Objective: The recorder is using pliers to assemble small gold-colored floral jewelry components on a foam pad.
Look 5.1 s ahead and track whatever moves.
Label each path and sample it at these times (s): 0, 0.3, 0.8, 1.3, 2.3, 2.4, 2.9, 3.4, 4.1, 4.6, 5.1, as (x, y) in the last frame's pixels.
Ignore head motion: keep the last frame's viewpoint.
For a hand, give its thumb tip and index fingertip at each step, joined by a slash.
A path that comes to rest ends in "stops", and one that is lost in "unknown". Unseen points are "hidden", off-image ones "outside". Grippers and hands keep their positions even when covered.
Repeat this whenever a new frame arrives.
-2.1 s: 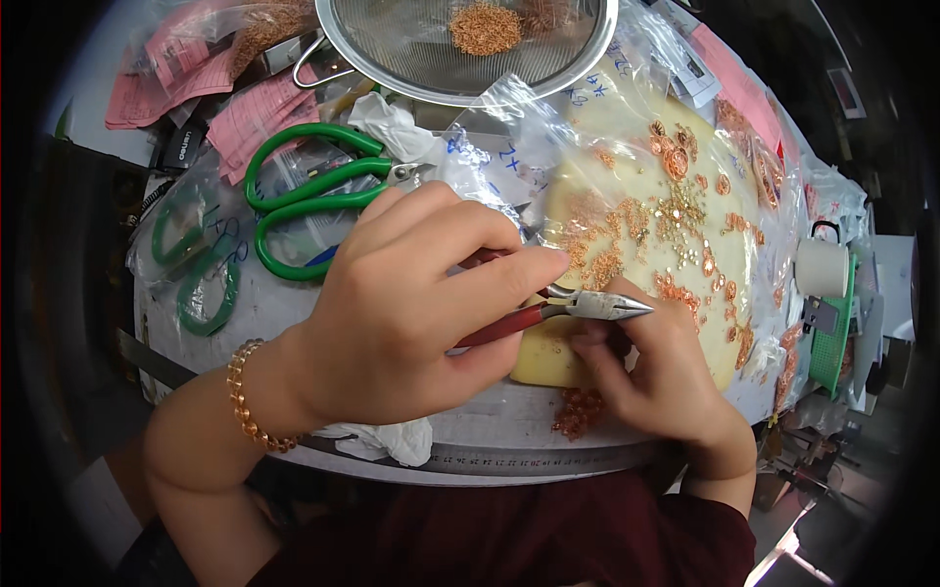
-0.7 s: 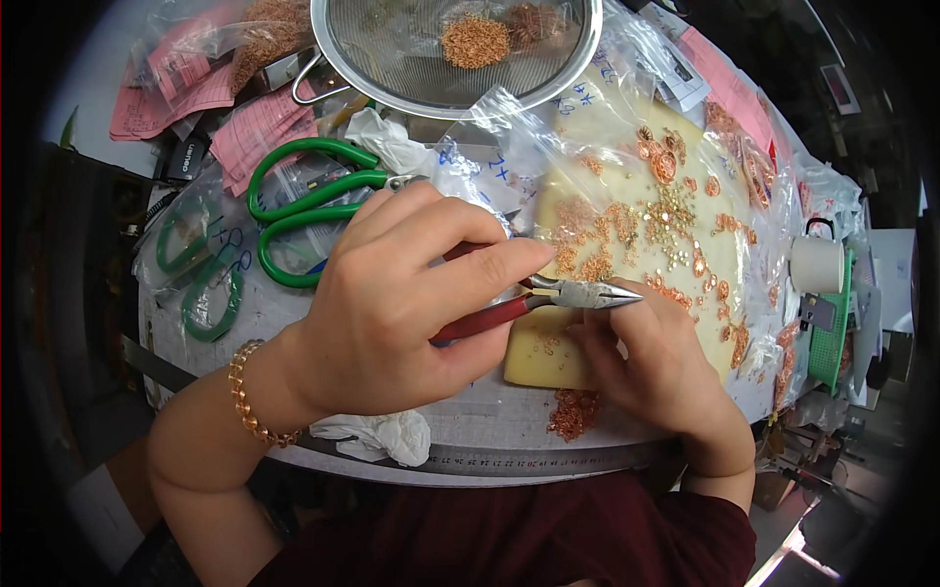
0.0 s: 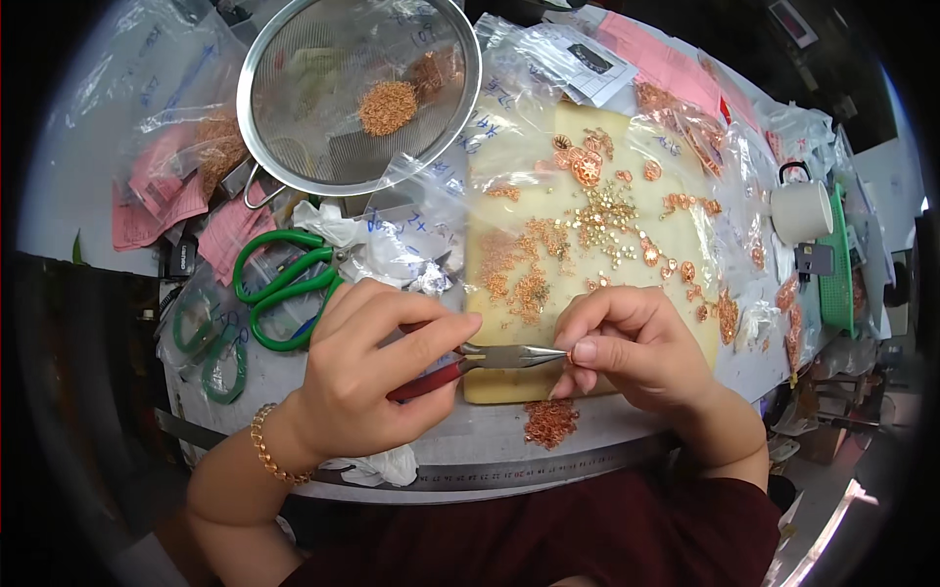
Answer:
red-handled needle-nose pliers: (477, 357) (476, 363) (475, 367) (499, 422) (469, 308) (470, 309) (473, 309) (474, 333) (479, 369) (474, 356) (475, 358)
tiny rose-gold flower component: hidden hidden hidden hidden hidden hidden hidden (557, 343) (565, 372) (565, 350) (565, 352)
left hand: (436, 369)/(472, 320) (433, 372)/(474, 322) (434, 380)/(474, 329) (453, 420)/(496, 389) (408, 328)/(438, 274) (407, 330)/(437, 274) (412, 331)/(446, 274) (433, 348)/(461, 300) (438, 379)/(483, 330) (436, 373)/(472, 323) (440, 376)/(475, 327)
right hand: (574, 347)/(563, 348) (568, 356)/(556, 355) (563, 358)/(550, 355) (617, 320)/(611, 313) (535, 344)/(534, 325) (536, 338)/(529, 312) (527, 342)/(534, 326) (556, 347)/(547, 340) (567, 366)/(554, 363) (571, 351)/(560, 344) (573, 350)/(562, 344)

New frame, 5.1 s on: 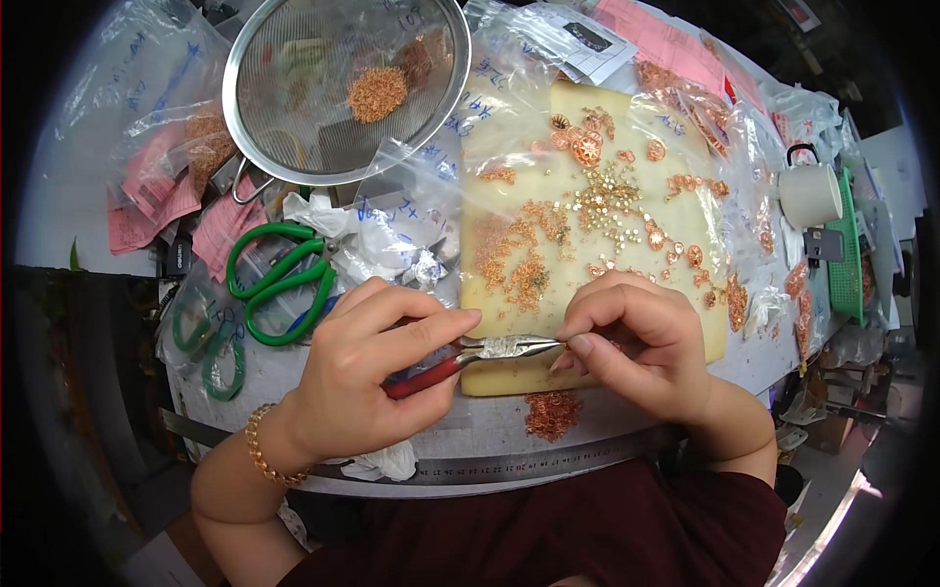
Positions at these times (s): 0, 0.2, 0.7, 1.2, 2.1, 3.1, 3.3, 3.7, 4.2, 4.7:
red-handled needle-nose pliers: (473, 349) (474, 349) (476, 359) (497, 395) (467, 297) (472, 344) (475, 351) (489, 396) (461, 323) (467, 302)
tiny rose-gold flower component: hidden hidden hidden hidden hidden (567, 343) (567, 350) (554, 399) hidden hidden
left hand: (438, 367)/(471, 317) (437, 369)/(471, 319) (428, 378)/(466, 324) (447, 398)/(489, 361) (403, 322)/(433, 266) (427, 358)/(467, 304) (431, 362)/(470, 306) (446, 398)/(482, 359) (419, 343)/(451, 290) (404, 327)/(436, 271)
right hand: (574, 339)/(563, 334) (577, 340)/(561, 337) (570, 348)/(562, 347) (617, 351)/(612, 340) (537, 350)/(531, 340) (569, 334)/(552, 339) (571, 341)/(554, 345) (601, 361)/(596, 353) (580, 373)/(577, 366) (549, 375)/(540, 365)

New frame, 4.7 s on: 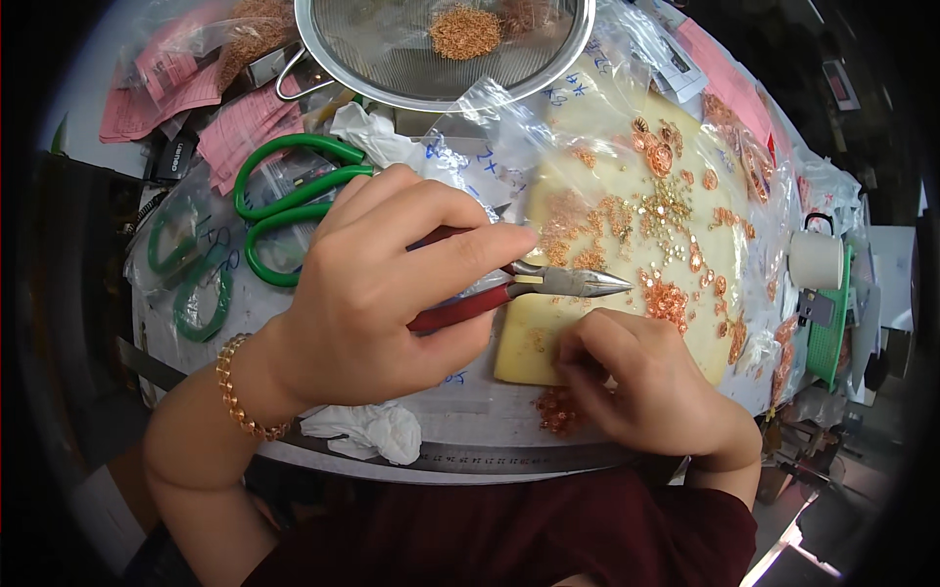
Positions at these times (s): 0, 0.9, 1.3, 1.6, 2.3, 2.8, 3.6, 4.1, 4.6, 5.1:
red-handled needle-nose pliers: (529, 280) (523, 351) (519, 352) (519, 355) (515, 349) (513, 350) (521, 363) (513, 267) (526, 255) (522, 257)
left hand: (445, 292)/(506, 239) (469, 351)/(541, 314) (466, 355)/(542, 307) (468, 358)/(543, 310) (463, 350)/(534, 304) (460, 355)/(535, 303) (466, 360)/(537, 323) (448, 279)/(502, 223) (448, 267)/(505, 214) (451, 267)/(506, 215)
right hand: (573, 371)/(571, 360) (626, 367)/(614, 357) (621, 365)/(603, 356) (621, 364)/(603, 354) (615, 359)/(603, 350) (615, 357)/(598, 344) (637, 361)/(640, 357) (572, 343)/(565, 323) (566, 344)/(555, 312) (568, 348)/(554, 317)

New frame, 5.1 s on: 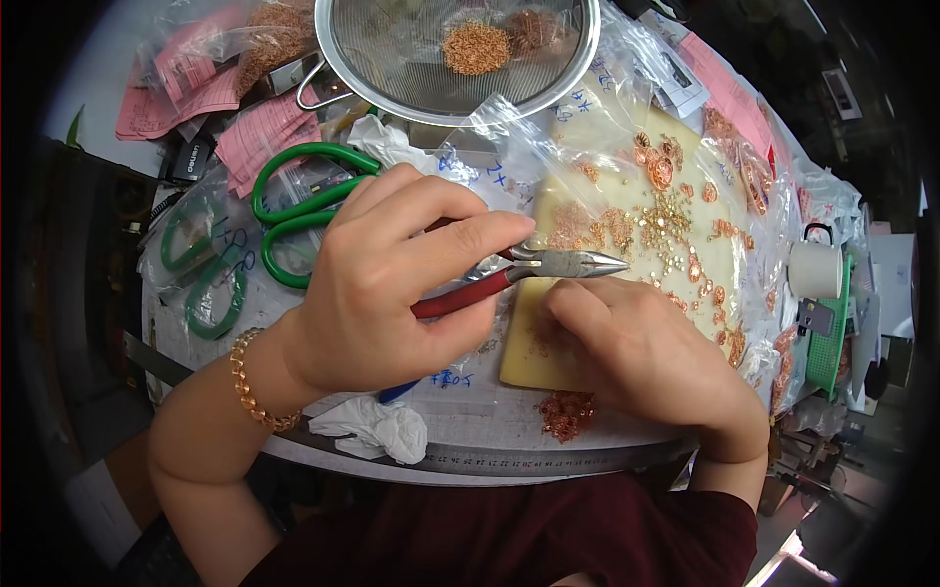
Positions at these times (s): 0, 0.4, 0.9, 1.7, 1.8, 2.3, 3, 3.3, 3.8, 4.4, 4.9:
red-handled needle-nose pliers: (527, 264) (519, 263) (528, 323) (520, 347) (519, 344) (518, 346) (519, 356) (523, 362) (521, 355) (520, 300) hidden
tiny rose-gold flower component: hidden hidden (621, 352) (609, 368) (616, 360) (610, 361) (604, 363) (607, 369) hidden hidden hidden
left hand: (459, 272)/(513, 224) (459, 273)/(510, 222) (478, 331)/(529, 287) (472, 356)/(532, 313) (473, 357)/(532, 313) (474, 360)/(533, 313) (462, 363)/(527, 315) (466, 368)/(528, 324) (465, 358)/(530, 320) (468, 308)/(522, 265) unknown
right hand: (570, 352)/(557, 322) (570, 365)/(552, 318) (623, 355)/(607, 344) (620, 369)/(604, 359) (624, 364)/(609, 354) (619, 363)/(606, 349) (611, 360)/(597, 356) (617, 366)/(603, 357) (641, 369)/(642, 360) (644, 365)/(648, 355) (644, 392)/(642, 361)

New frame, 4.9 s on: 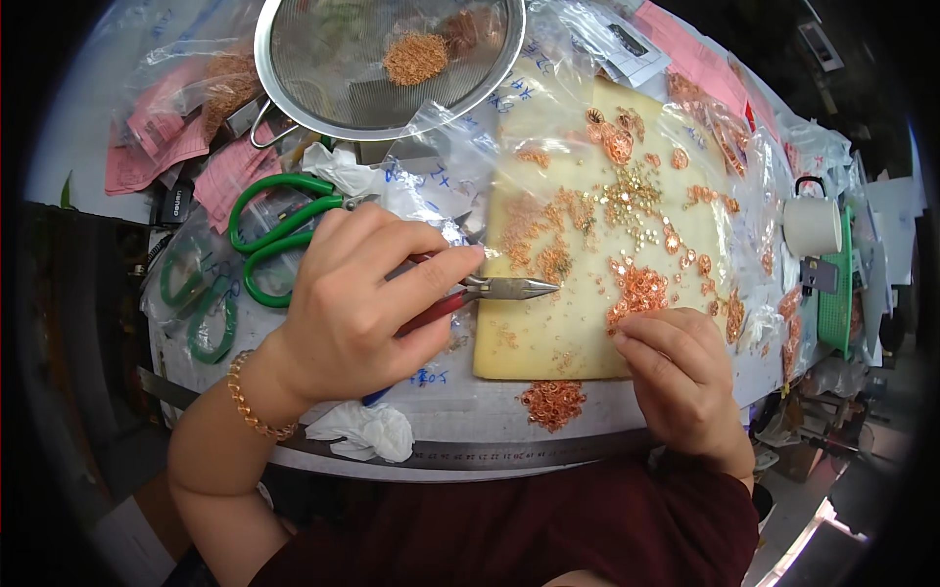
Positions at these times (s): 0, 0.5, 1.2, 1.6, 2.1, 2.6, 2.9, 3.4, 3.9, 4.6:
red-handled needle-nose pliers: hidden hidden (473, 283) (471, 274) (467, 269) (476, 265) (477, 264) (473, 260) (474, 263) (462, 259)
right hand: (632, 374)/(623, 342) (555, 450)/(532, 374) (546, 441)/(530, 333) (534, 414)/(536, 294) (561, 429)/(534, 366) (442, 79)/(435, 72) (417, 89)/(432, 77) (422, 85)/(409, 81) (413, 48)/(412, 47) (571, 368)/(547, 346)

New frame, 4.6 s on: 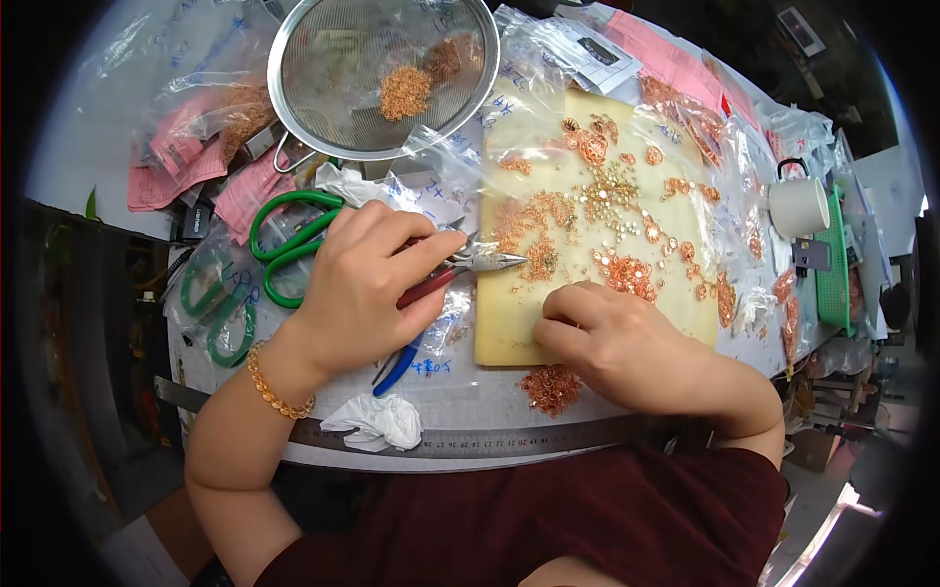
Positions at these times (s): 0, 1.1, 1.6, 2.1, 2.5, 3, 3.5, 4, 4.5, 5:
right hand: (567, 356)/(542, 336) (606, 404)/(576, 355) (574, 392)/(563, 303) (573, 412)/(565, 306) (570, 423)/(548, 332) (584, 425)/(567, 330) (590, 434)/(572, 341) (629, 339)/(614, 311) (609, 322)/(608, 315) (622, 325)/(607, 308)

